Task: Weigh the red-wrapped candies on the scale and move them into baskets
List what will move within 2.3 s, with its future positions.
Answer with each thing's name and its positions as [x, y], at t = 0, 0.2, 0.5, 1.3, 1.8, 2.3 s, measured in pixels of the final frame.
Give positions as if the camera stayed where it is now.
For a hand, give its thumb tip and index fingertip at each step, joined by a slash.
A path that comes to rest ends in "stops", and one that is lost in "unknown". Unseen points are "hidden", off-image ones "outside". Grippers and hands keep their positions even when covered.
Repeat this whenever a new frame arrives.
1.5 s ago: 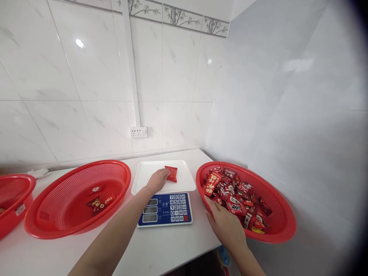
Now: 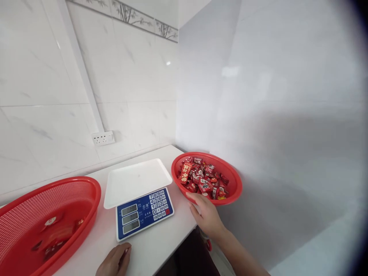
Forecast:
right hand: [191, 202]/[184, 193] [188, 243]/[181, 224] [181, 259]/[176, 227] [183, 253]/[176, 227] [185, 250]/[176, 227] [191, 250]/[177, 227]

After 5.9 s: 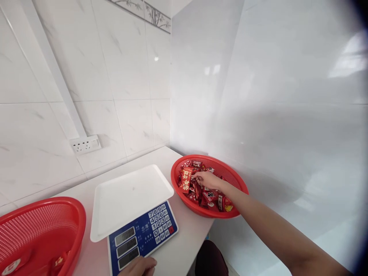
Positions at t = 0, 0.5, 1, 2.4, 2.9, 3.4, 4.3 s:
red and white candy: hidden hidden hidden [143, 193] [136, 199] stops
right hand: [199, 181]/[192, 178] [188, 184]/[187, 173] [195, 164]/[191, 162] [151, 186]/[141, 177] [194, 189]/[192, 183] unknown

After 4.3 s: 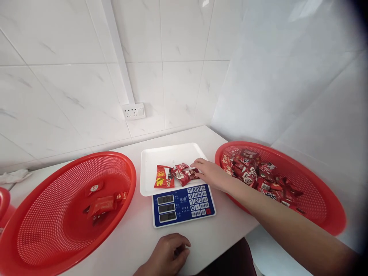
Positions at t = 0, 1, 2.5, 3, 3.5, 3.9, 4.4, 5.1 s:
red packet with white dots: hidden hidden hidden [248, 170] [244, 168] [207, 158] [183, 176] [183, 176]
small bright red candy: hidden hidden hidden hidden hidden hidden [245, 181] [199, 170]
right hand: [196, 173]/[189, 168] [210, 176]/[203, 166] [251, 183]/[244, 173] [255, 188]/[242, 179] [253, 168]/[247, 170] [207, 157]/[200, 152] [243, 186]/[237, 175] [206, 171]/[207, 157]

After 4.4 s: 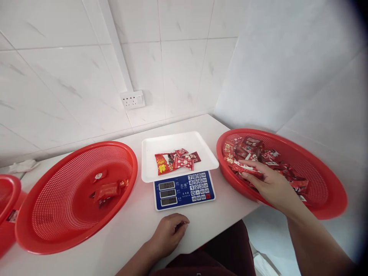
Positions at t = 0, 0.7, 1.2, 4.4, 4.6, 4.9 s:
red plastic basket: [7, 203] [7, 203] [7, 203] hidden [67, 220] [67, 214]
small bright red candy: [246, 167] [200, 158] [204, 160] stops
right hand: [244, 172]/[239, 162] [207, 158]/[208, 145] [240, 170]/[237, 162] [191, 216]/[187, 218] stops

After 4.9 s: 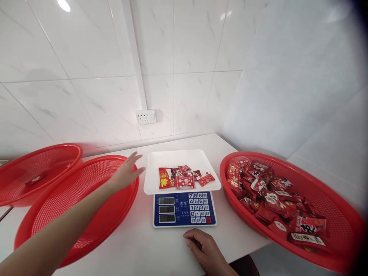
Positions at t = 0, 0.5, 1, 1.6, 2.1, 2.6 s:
red and yellow snack packet: [167, 178] [155, 173] [135, 191] [92, 229] hidden hidden
red packet with white dots: [185, 182] [185, 182] [185, 181] [118, 197] hidden hidden
left hand: [145, 166]/[143, 156] [153, 171]/[155, 161] [184, 185]/[182, 178] [144, 172]/[143, 164] [181, 177]/[185, 173] [168, 179]/[166, 171]

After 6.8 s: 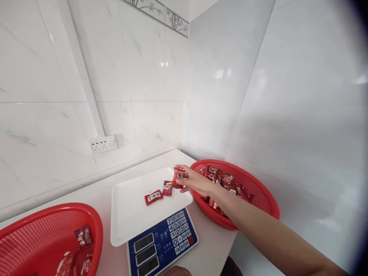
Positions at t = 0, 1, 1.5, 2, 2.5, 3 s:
red printed candy: [179, 178] [168, 187] stops
small dark red patterned candy: hidden [217, 185] [219, 183] [210, 164] [143, 189] [143, 189]
right hand: [175, 181]/[175, 166] [220, 195]/[212, 182] [213, 185]/[213, 183] [206, 166]/[206, 163] [160, 185]/[157, 173] [194, 178]/[193, 171]

